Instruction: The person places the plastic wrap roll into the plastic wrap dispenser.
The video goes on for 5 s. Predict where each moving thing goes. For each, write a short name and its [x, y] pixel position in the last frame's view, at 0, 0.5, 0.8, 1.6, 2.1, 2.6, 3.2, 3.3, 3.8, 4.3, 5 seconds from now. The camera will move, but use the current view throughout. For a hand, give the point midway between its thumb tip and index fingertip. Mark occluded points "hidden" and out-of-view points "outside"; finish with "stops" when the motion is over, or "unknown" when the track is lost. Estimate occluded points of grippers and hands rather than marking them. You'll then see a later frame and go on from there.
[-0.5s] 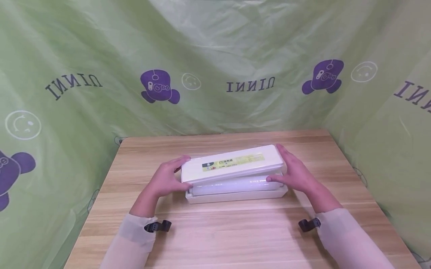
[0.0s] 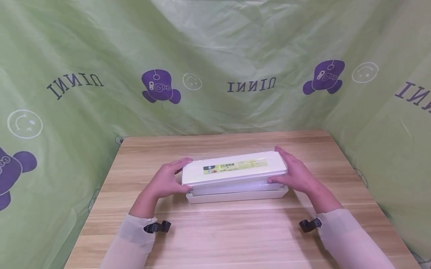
white dispenser lid with yellow-green label: [234, 167] [236, 169] [235, 170] [237, 176] stops
left hand: [192, 175] [193, 176] [193, 177] [195, 183] stops
right hand: [273, 164] [274, 167] [275, 168] [277, 174] [277, 175] [277, 175] [274, 178] stops

